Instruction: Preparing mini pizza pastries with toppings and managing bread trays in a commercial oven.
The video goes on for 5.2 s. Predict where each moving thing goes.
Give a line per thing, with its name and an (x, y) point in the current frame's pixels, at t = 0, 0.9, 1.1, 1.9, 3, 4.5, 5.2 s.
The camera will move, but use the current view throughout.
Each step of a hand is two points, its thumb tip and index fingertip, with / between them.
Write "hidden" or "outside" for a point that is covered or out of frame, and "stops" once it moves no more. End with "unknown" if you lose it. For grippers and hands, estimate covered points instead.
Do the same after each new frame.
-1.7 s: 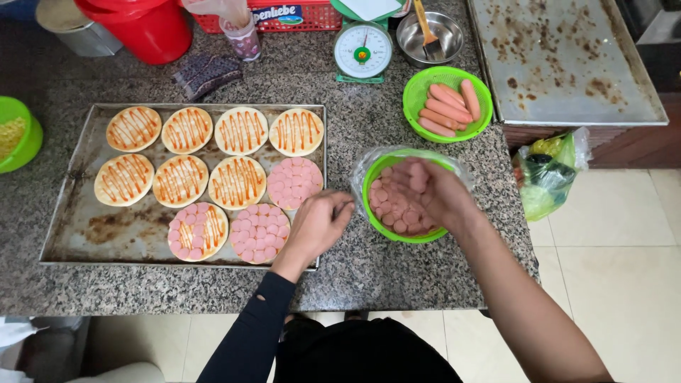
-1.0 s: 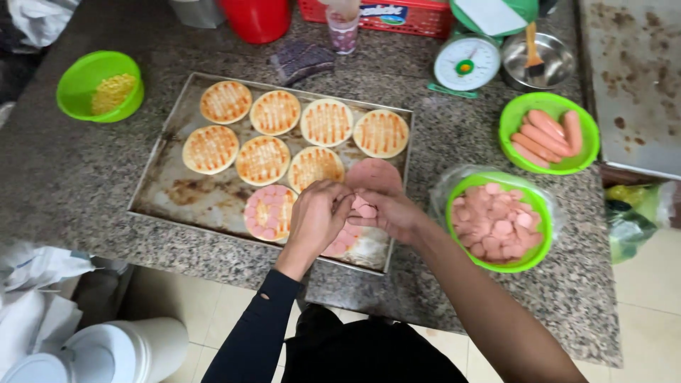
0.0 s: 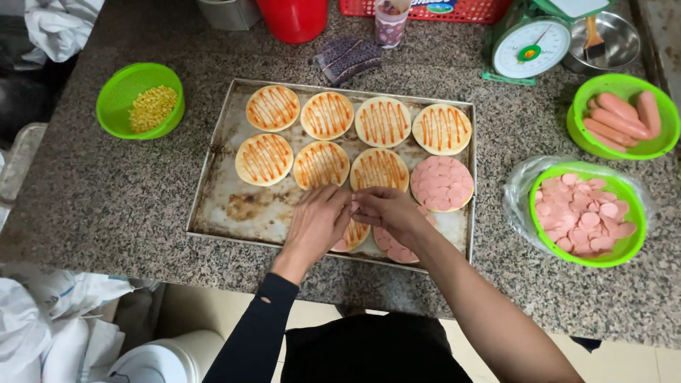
left hand: (349, 205)/(347, 200) (339, 209)/(332, 202) (331, 206)/(327, 204) (332, 212)/(327, 216) (334, 211)/(334, 203) (318, 200)/(313, 204) (328, 207)/(320, 212)
right hand: (361, 196)/(353, 198) (355, 195)/(349, 197) (359, 194)/(352, 196) (372, 195)/(369, 196) (356, 200)/(352, 206) (363, 199)/(353, 205) (360, 202)/(357, 204)

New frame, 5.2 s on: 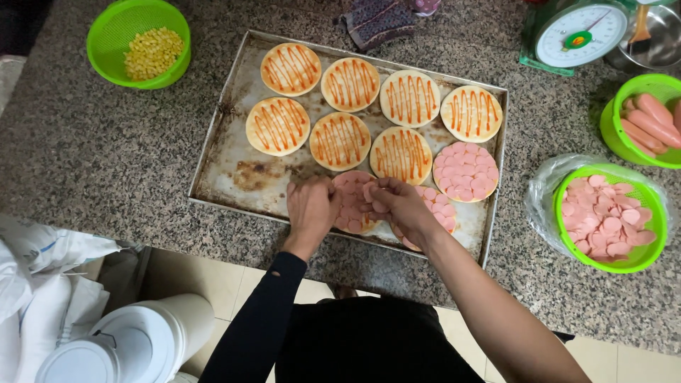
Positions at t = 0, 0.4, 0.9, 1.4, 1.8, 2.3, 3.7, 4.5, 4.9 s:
handful of pink sausage slices: (373, 196) (372, 199) (372, 200) (369, 201) (374, 194) (376, 193) (408, 197) (424, 194) (428, 192)
left hand: (340, 190)/(331, 194) (356, 194)/(357, 175) (358, 198)/(359, 192) (351, 198)/(357, 189) (333, 188)/(332, 187) (340, 201)/(336, 201) (363, 182)/(363, 178) (370, 173)/(363, 176) (371, 172)/(369, 177)
right hand: (374, 188)/(369, 189) (377, 180)/(363, 185) (371, 184)/(366, 188) (369, 181)/(359, 186) (377, 183)/(367, 185) (381, 183)/(372, 186) (401, 185)/(396, 187) (422, 179)/(414, 182) (426, 179)/(417, 180)

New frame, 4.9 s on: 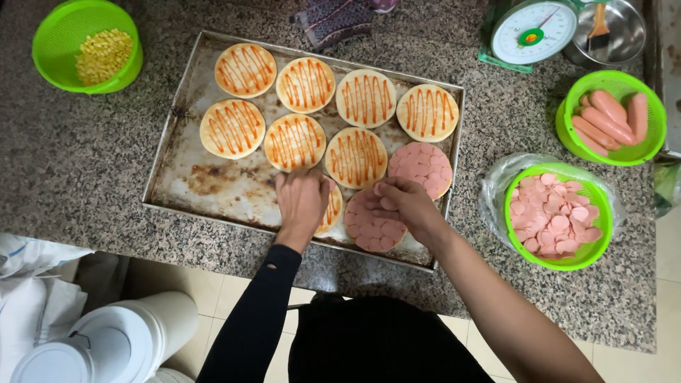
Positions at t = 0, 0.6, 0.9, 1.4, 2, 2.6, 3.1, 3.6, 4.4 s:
handful of pink sausage slices: (384, 198) (537, 208) hidden hidden hidden hidden hidden hidden hidden
left hand: (326, 180)/(324, 184) (389, 168)/(377, 174) (452, 206)/(441, 205) outside unknown
right hand: (381, 185)/(374, 186) (542, 192)/(533, 189) (613, 215)/(591, 209) outside unknown

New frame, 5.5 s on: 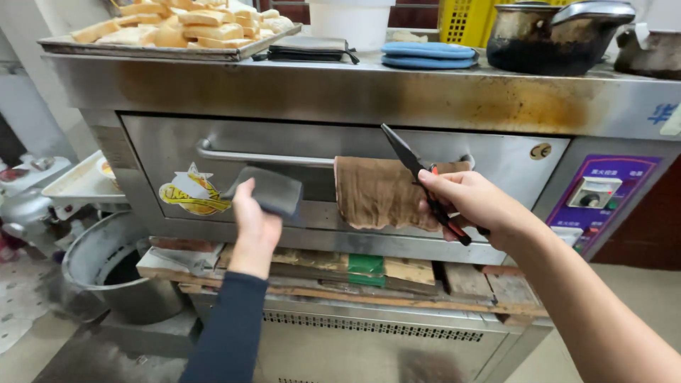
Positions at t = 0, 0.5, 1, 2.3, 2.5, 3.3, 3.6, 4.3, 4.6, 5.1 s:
black pliers with red handles: (428, 183) (441, 218) (384, 220) (286, 224) (262, 215) (245, 216) (250, 246) (276, 300) (304, 242) (317, 215)
grey pot holder: (268, 194) (289, 177) (266, 252) (73, 296) (42, 286) (18, 285) (16, 349) (165, 310) (170, 304) outside
steel oven door: (335, 186) (300, 191) (280, 218) (287, 265) stops
brown towel: (388, 194) (388, 194) (350, 277) (336, 332) stops
baking tray with two golden buns: hidden hidden (215, 166) (215, 166) (215, 166) (117, 169) (103, 191) (202, 318) (205, 269) (180, 327)
left hand: (249, 179)/(261, 172) (268, 170)/(279, 163) (240, 250)/(253, 235) (23, 293)/(50, 270) outside/(3, 256) outside outside (144, 338)/(143, 323) (177, 304)/(173, 305) outside
right hand: (423, 172)/(426, 205) (429, 206)/(441, 243) (375, 206)/(389, 237) (276, 207)/(281, 219) (247, 200)/(253, 211) (222, 207)/(232, 214) (226, 236)/(244, 246) (266, 299)/(297, 315) (295, 238)/(312, 256) (308, 209)/(327, 217)

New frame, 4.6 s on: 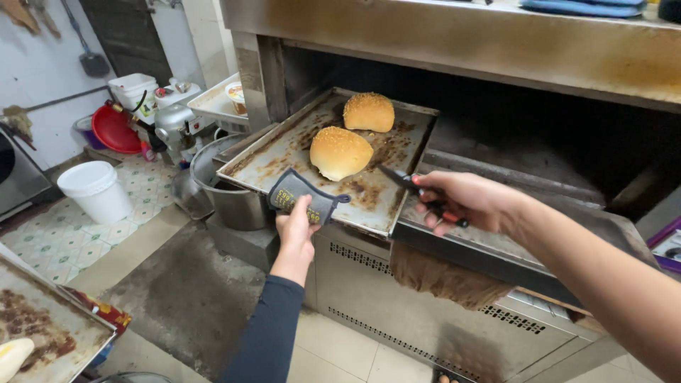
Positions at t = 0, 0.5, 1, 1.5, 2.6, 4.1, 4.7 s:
black pliers with red handles: (422, 194) (446, 178) (416, 165) (369, 194) outside outside outside
grey pot holder: (302, 198) (236, 226) (174, 229) (59, 296) outside outside outside
baking tray with two golden buns: (338, 157) (311, 177) (274, 182) (180, 249) outside outside outside
left hand: (308, 195)/(305, 195) (241, 230)/(243, 229) (176, 231)/(176, 225) (64, 299)/(68, 290) outside outside outside
right hand: (416, 178)/(425, 200) (439, 164)/(454, 178) (406, 168)/(424, 173) (360, 192)/(379, 203) outside outside outside

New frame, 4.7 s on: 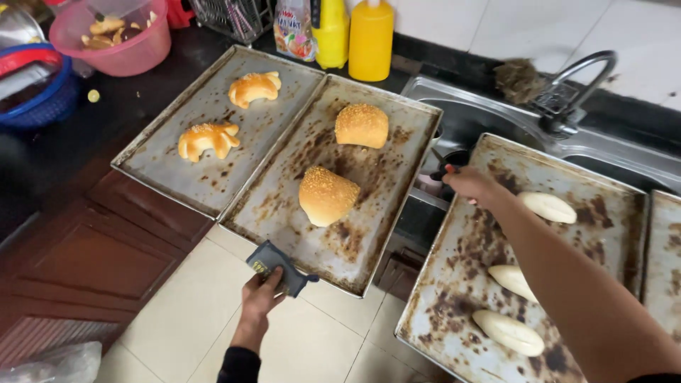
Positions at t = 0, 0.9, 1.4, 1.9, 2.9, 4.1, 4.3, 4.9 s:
black pliers with red handles: (449, 169) outside hidden hidden hidden hidden hidden hidden
grey pot holder: (277, 268) outside hidden hidden hidden hidden hidden hidden
baking tray with two golden buns: (336, 179) (373, 232) stops
left hand: (279, 269)/(280, 269) outside unknown
right hand: (443, 178)/(450, 185) outside unknown

